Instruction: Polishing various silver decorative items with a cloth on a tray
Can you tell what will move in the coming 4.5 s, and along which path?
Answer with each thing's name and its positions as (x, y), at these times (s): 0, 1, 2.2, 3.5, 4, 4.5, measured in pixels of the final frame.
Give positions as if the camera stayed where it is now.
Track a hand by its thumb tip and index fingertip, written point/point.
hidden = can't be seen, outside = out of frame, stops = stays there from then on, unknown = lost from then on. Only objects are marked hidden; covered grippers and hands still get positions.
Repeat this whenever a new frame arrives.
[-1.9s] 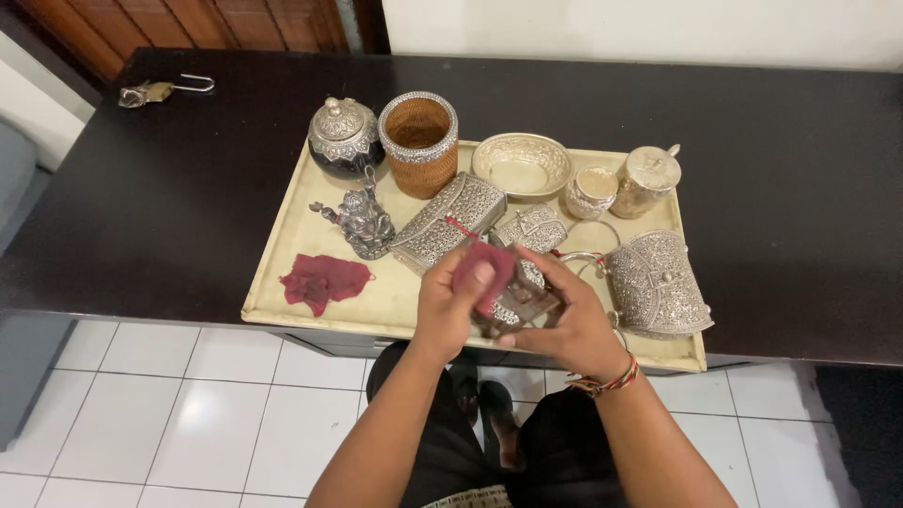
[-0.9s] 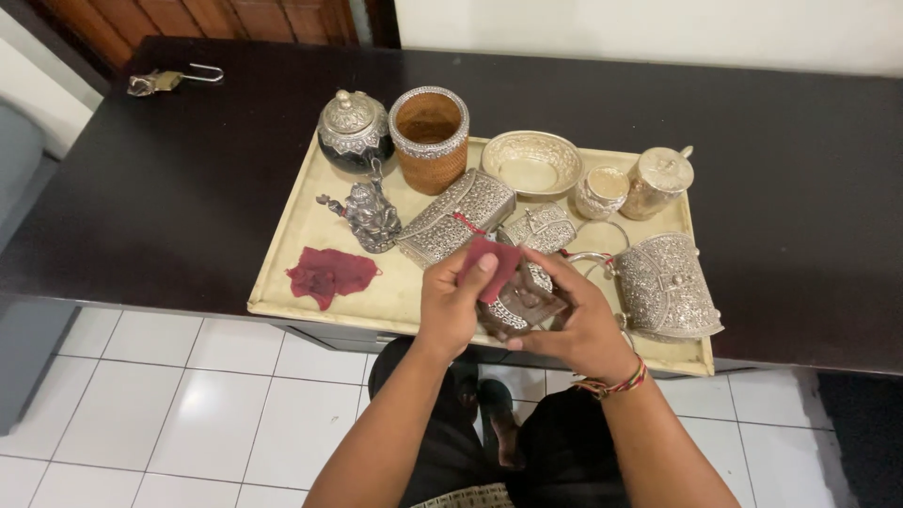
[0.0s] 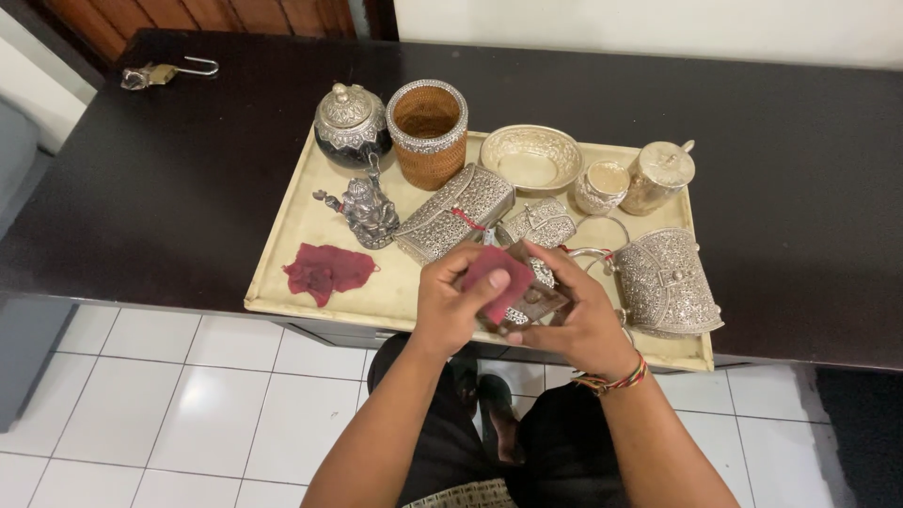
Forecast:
dark brown figurine with silver trim: (523, 296) (528, 289) (516, 296) (492, 270) (497, 273) (481, 270)
maroon polishing cloth: (498, 279) (496, 277) (479, 262) (494, 243) (507, 248) (519, 252)
left hand: (510, 273)/(505, 268) (522, 288)/(508, 282) (489, 255)/(495, 268) (510, 296)/(492, 209) (475, 253)/(494, 223) (428, 240)/(478, 237)
right hand: (509, 342)/(528, 244) (505, 343)/(526, 242) (507, 342)/(525, 246) (524, 245)/(521, 246) (549, 253)/(548, 260) (487, 308)/(508, 281)

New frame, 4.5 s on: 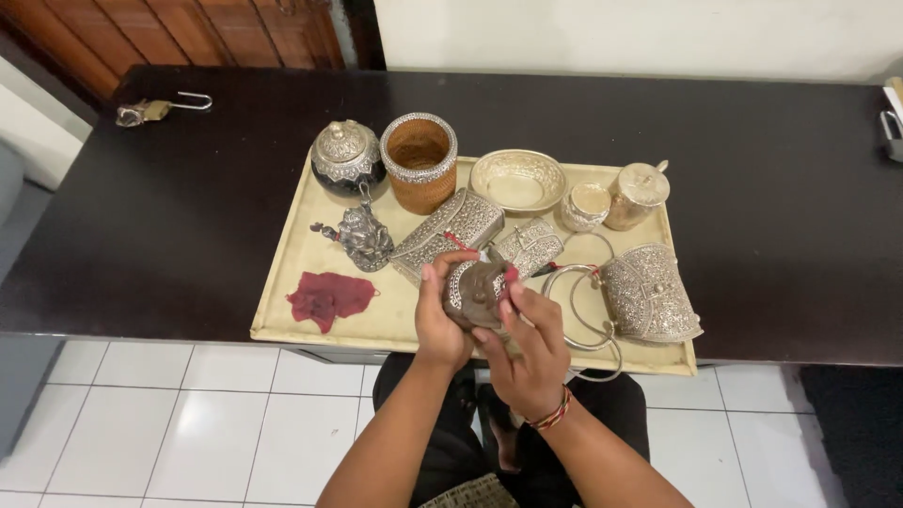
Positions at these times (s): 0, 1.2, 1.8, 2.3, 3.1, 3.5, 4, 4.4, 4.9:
dark brown figurine with silver trim: (476, 292) (485, 294) (482, 293) (490, 299) (484, 287) (495, 297) (483, 293) (477, 292) (466, 296)
maroon polishing cloth: (511, 277) (519, 288) (505, 275) (511, 268) (522, 296) (516, 261) (514, 302) (506, 287) (499, 297)
left hand: (425, 266)/(472, 261) (455, 269)/(481, 263) (451, 270)/(477, 268) (458, 274)/(485, 270) (444, 269)/(472, 257) (473, 287)/(473, 263) (446, 272)/(470, 267) (457, 266)/(484, 262) (430, 263)/(465, 264)
right hand: (483, 330)/(502, 305) (477, 331)/(539, 313) (474, 331)/(513, 279) (481, 334)/(556, 292) (482, 321)/(546, 301) (482, 335)/(526, 262) (472, 327)/(514, 294) (476, 326)/(501, 291) (461, 341)/(501, 287)

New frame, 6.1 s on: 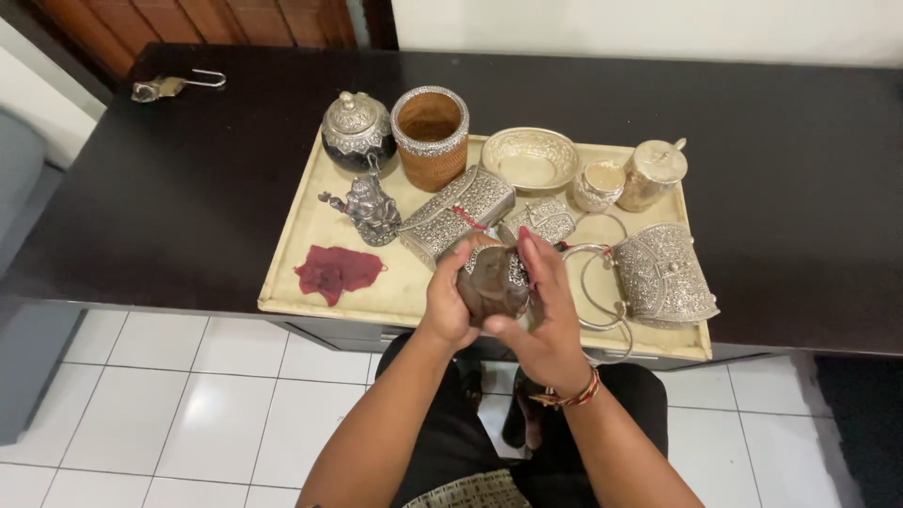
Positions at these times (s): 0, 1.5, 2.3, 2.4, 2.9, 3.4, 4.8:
dark brown figurine with silver trim: (494, 282) (505, 288) (502, 278) (489, 271) (495, 272) (497, 271) (521, 277)
maroon polishing cloth: (525, 243) (539, 268) (532, 251) (520, 265) (524, 263) (531, 274) (574, 270)
left hand: (463, 244)/(498, 249) (483, 260)/(508, 256) (480, 251)/(498, 250) (471, 249)/(495, 246) (475, 248)/(502, 246) (461, 247)/(494, 246) (496, 259)/(500, 235)
right hand: (483, 322)/(528, 241) (533, 312)/(539, 271) (503, 301)/(536, 251) (494, 314)/(520, 270) (501, 308)/(528, 260) (517, 306)/(529, 260) (582, 284)/(564, 252)

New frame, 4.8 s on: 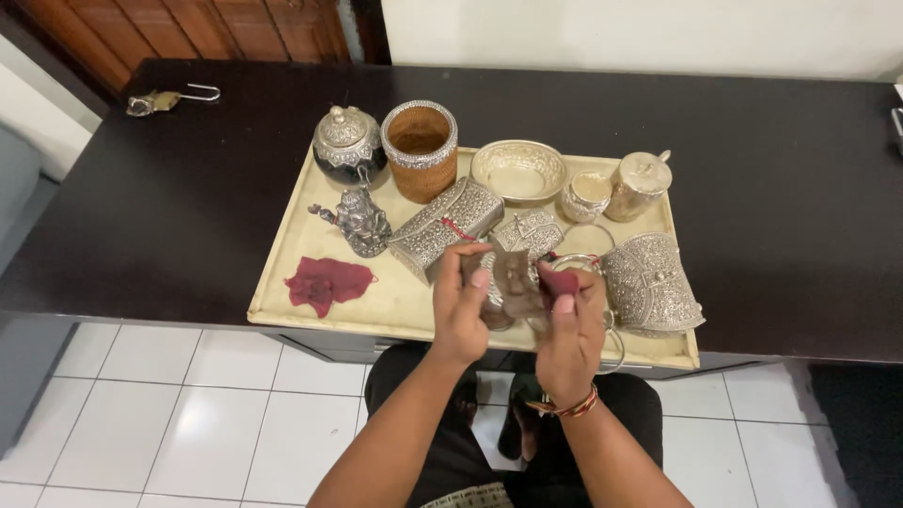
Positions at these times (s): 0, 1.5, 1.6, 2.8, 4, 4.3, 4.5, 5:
dark brown figurine with silver trim: (506, 288) (464, 288) (469, 293) (490, 285) (473, 295) (472, 288) (482, 296) (470, 285)
maroon polishing cloth: (559, 281) (487, 319) (494, 308) (511, 300) (488, 311) (486, 304) (505, 282) (489, 299)
left hand: (481, 271)/(486, 247) (421, 288)/(444, 268) (429, 284)/(457, 273) (485, 278)/(468, 259) (453, 266)/(450, 266) (449, 266)/(448, 265) (454, 268)/(451, 266) (435, 264)/(442, 268)
right hand: (566, 294)/(549, 263) (458, 390)/(492, 319) (465, 379)/(505, 305) (480, 363)/(518, 292) (461, 378)/(492, 298) (457, 382)/(487, 297) (482, 348)/(508, 274) (456, 365)/(494, 289)

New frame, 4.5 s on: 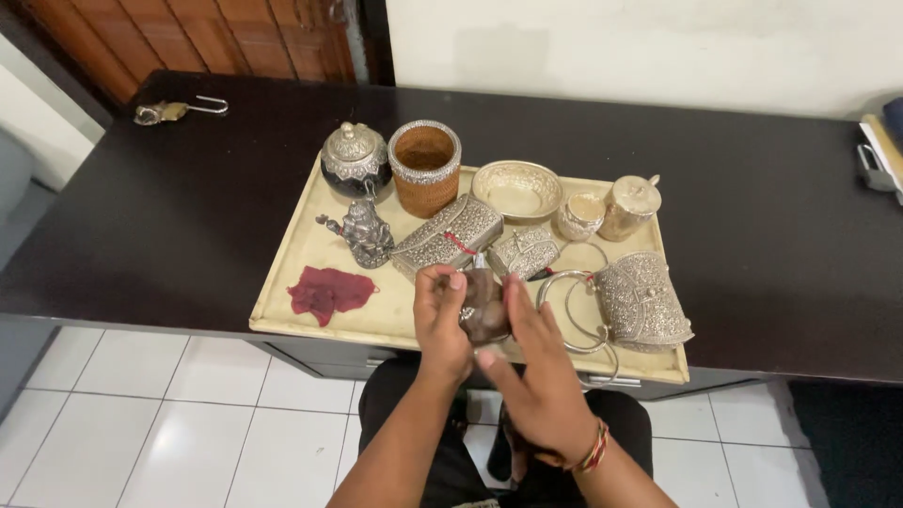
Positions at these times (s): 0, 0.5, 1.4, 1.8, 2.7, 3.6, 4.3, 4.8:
maroon polishing cloth: (508, 292) (493, 307) (490, 335) (510, 334) (509, 307) (515, 317) stops
left hand: (457, 278)/(453, 277) (438, 274)/(444, 278) (420, 275)/(442, 274) (429, 274)/(447, 269) (437, 272)/(462, 270) (454, 267)/(481, 270) stops
right hand: (484, 357)/(510, 284) (460, 371)/(498, 298) (508, 341)/(501, 322) (514, 315)/(513, 322) (506, 320)/(510, 322) (512, 330)/(518, 328) stops

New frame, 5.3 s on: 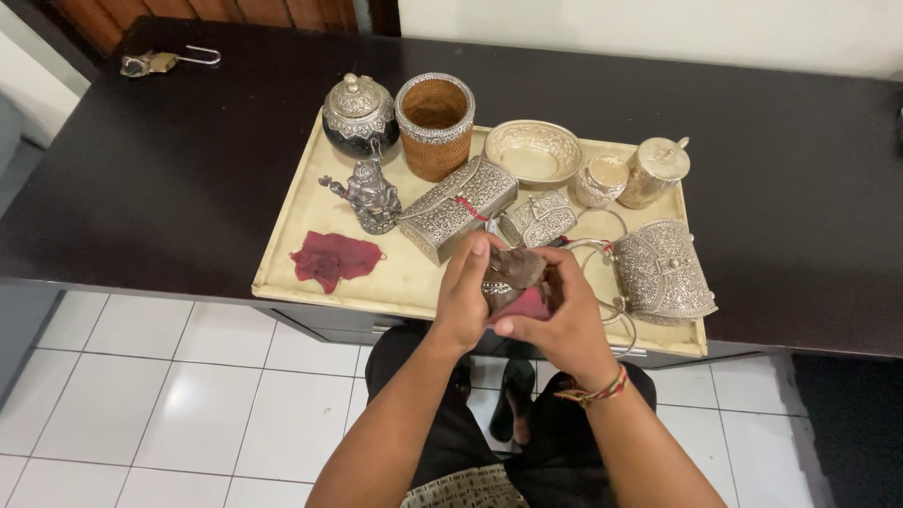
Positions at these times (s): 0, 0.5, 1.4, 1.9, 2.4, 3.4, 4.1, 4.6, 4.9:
dark brown figurine with silver trim: (512, 279) (514, 276) (569, 266) (566, 269) (573, 269) (567, 285) (561, 291) (551, 292) (555, 284)
maroon polishing cloth: (523, 306) (522, 313) (590, 292) (577, 297) (560, 293) (537, 262) (542, 278) (536, 277) (556, 313)
left hand: (481, 242)/(507, 245) (475, 250)/(502, 247) (592, 337)/(542, 239) (576, 293)/(558, 246) (565, 291)/(552, 254) (561, 294)/(559, 273) (609, 327)/(561, 249) (583, 317)/(549, 275) (571, 312)/(560, 290)
right hand: (494, 328)/(530, 250) (502, 311)/(522, 248) (571, 283)/(569, 224) (603, 283)/(565, 231) (590, 279)/(561, 235) (616, 261)/(574, 244) (612, 274)/(558, 255) (603, 281)/(560, 257) (612, 275)/(569, 253)

